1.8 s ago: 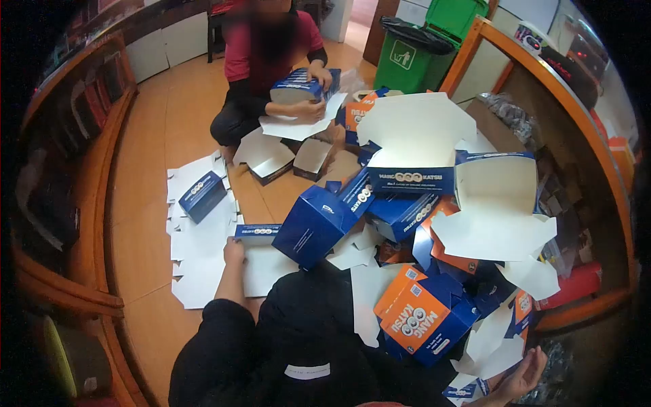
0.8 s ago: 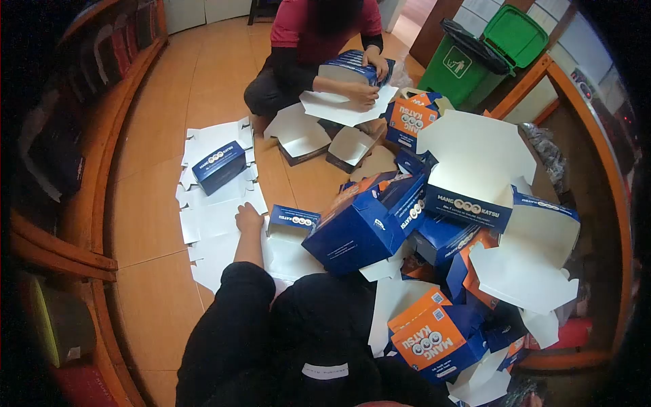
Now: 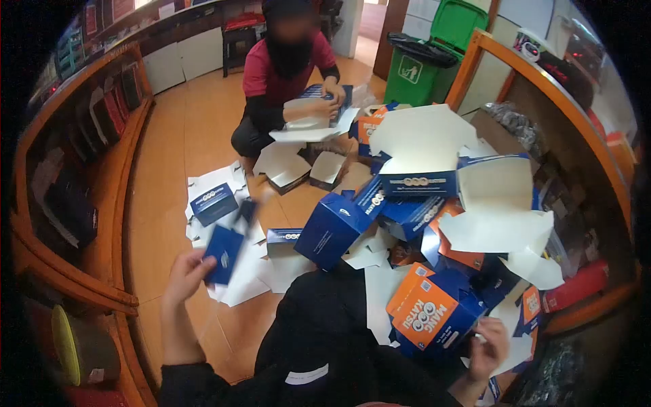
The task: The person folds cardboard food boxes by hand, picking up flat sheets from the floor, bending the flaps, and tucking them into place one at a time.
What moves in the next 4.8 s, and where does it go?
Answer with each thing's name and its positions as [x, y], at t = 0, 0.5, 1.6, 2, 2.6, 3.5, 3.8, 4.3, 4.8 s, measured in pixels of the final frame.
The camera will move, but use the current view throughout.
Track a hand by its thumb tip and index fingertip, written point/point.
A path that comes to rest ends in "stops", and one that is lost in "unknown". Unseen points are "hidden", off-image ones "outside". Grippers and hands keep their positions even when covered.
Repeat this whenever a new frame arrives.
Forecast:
blue and orange cardboard food box: [229, 250] outside outside outside outside [422, 347] [428, 350] [438, 351] [437, 348]
left hand: [212, 259]/[217, 268] [367, 379]/[362, 372] [427, 389]/[429, 381] [430, 354]/[446, 339] [454, 364]/[472, 348] [401, 321]/[414, 279] [430, 402]/[437, 391] [416, 361]/[429, 344] [420, 353]/[428, 348]
right hand: [472, 339]/[478, 330] [402, 398]/[414, 391] [448, 401]/[461, 388] outside/[498, 398] [476, 401]/[495, 344] [422, 395]/[451, 372] [428, 358]/[433, 350] [455, 354]/[461, 332] [432, 360]/[446, 347]

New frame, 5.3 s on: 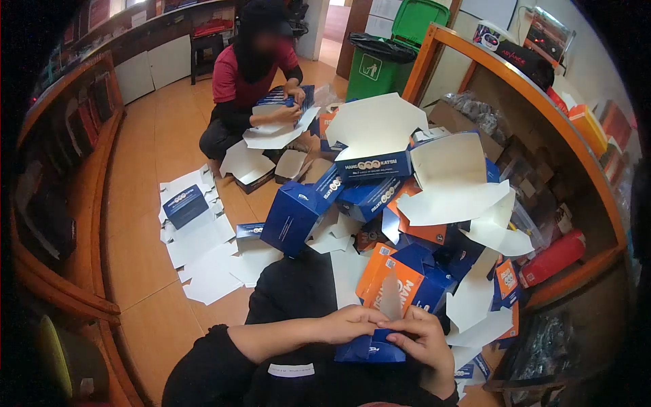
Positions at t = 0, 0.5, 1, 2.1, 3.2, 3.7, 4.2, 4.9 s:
blue and orange cardboard food box: [378, 336] [378, 324] [350, 303] [516, 182] [507, 199] stops
blue and orange cardboard food box: [204, 261] [204, 261] [204, 261] [204, 261] [202, 268] [183, 241] [365, 329] [376, 346]
small blue and white cardboard box: [253, 250] [253, 250] [253, 250] [256, 244] [250, 224] stops
left hand: [374, 331]/[391, 327] [373, 320]/[393, 307] [333, 290]/[347, 287] [247, 273]/[241, 254] [184, 262]/[183, 262] [100, 269]/[101, 270] [234, 331]/[222, 237] [391, 344]/[390, 349]
right hand: [387, 342]/[386, 321] [390, 335]/[394, 313] [401, 324]/[410, 288] [515, 205]/[544, 196] [523, 299]/[548, 293] [417, 316]/[446, 277] [439, 326]/[454, 304] [400, 366]/[411, 352]

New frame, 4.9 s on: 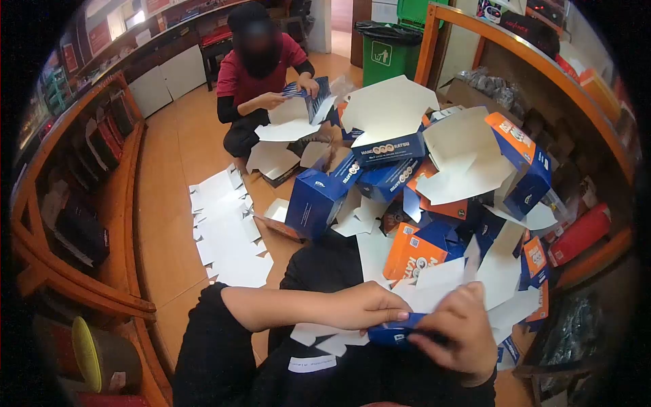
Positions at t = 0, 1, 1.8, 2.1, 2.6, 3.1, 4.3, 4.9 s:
blue and orange cardboard food box: [392, 317] [388, 263] [368, 232] [395, 272] [412, 285] [421, 283] [376, 274] [400, 248]
left hand: [407, 316]/[408, 323] [402, 282]/[405, 261] [357, 243]/[366, 213] [384, 313]/[395, 307] [392, 303]/[406, 284] [393, 294]/[395, 288] [395, 279]/[388, 242] [380, 297]/[399, 255]
right hand: [413, 337]/[423, 322] [424, 306]/[422, 266] [417, 311]/[443, 276] [416, 281]/[420, 282] [439, 274]/[442, 264] [426, 307]/[436, 294] [401, 297]/[411, 264] [425, 256]/[439, 227]

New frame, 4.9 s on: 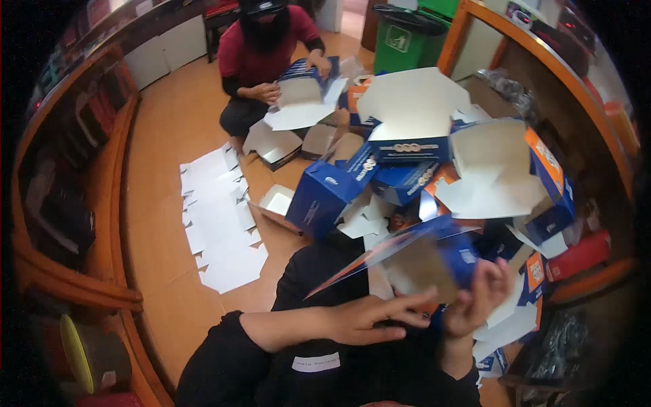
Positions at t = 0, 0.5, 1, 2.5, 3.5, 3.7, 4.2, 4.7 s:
blue and orange cardboard food box: [417, 265] [407, 245] stops
blue and orange cardboard food box: [225, 247] [225, 247] [224, 243] [226, 243] [171, 187] [284, 207] [374, 322] [374, 330]
flat white cardboard sheet: hidden hidden hidden [253, 276] [234, 278] stops
left hand: [403, 331]/[431, 290] [270, 258]/[258, 246] [273, 268]/[254, 253] [249, 247]/[246, 250] [164, 207]/[162, 200] [224, 260]/[228, 247] [345, 325]/[349, 321] [386, 339]/[389, 337]
right hand: [458, 294]/[475, 261] [463, 257]/[490, 233] [478, 269]/[504, 250] [508, 293]/[530, 277] [511, 311]/[532, 299] [455, 321]/[484, 290] [394, 367]/[401, 362] [403, 354]/[405, 339]

